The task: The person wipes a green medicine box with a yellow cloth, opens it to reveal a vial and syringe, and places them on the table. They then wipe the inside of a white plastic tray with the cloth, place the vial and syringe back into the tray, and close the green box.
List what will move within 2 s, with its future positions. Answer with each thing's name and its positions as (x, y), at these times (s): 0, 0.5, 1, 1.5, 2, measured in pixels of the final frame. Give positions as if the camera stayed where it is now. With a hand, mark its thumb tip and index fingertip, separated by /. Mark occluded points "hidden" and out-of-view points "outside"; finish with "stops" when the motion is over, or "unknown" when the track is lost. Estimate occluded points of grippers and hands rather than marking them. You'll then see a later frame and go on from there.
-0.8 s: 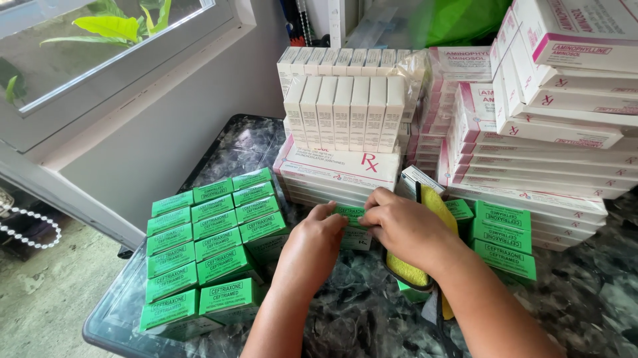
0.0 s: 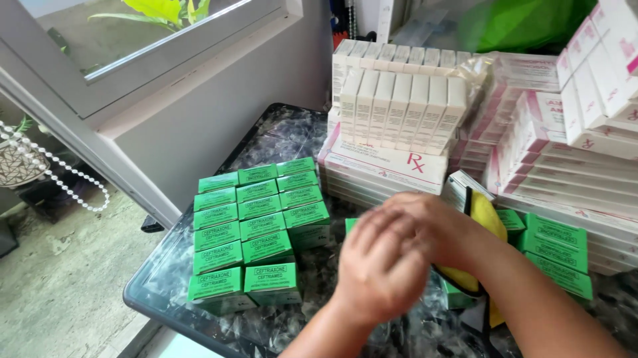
green ceftriaxone medicine box: (355, 230) (351, 230) (333, 233) (319, 240) (325, 245)
left hand: (417, 245)/(423, 233) (345, 238)/(342, 211) (315, 258)/(319, 234) (313, 294)/(309, 235) (322, 281)/(303, 213)
right hand: (396, 241)/(382, 224) (355, 251)/(347, 232) (352, 242)/(352, 231) (329, 273)/(322, 236) (331, 287)/(306, 194)

